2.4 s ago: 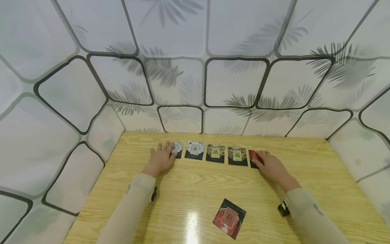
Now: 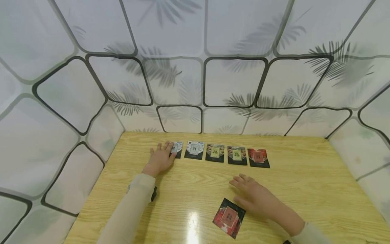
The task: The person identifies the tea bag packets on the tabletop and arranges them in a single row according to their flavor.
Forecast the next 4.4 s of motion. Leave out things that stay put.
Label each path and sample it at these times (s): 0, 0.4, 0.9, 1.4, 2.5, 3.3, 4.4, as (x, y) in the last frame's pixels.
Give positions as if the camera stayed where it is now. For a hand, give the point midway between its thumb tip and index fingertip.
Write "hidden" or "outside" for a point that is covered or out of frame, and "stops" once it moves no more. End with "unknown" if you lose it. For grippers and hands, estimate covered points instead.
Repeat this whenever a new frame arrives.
red and black tea bag packet: (229, 218) (229, 218) (229, 219) (229, 217) (232, 204) (241, 199) (260, 190)
right hand: (231, 189) (224, 202) (220, 213) (223, 211) (229, 202) (233, 198) (252, 189)

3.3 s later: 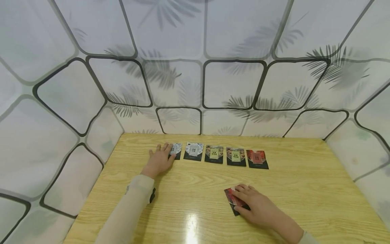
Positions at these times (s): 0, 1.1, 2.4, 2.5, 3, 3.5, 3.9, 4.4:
red and black tea bag packet: (239, 200) (259, 191) (280, 184) (281, 182) (283, 177) (282, 168) (280, 163) hidden
right hand: (232, 199) (251, 190) (274, 181) (275, 180) (277, 174) (277, 166) (274, 161) unknown

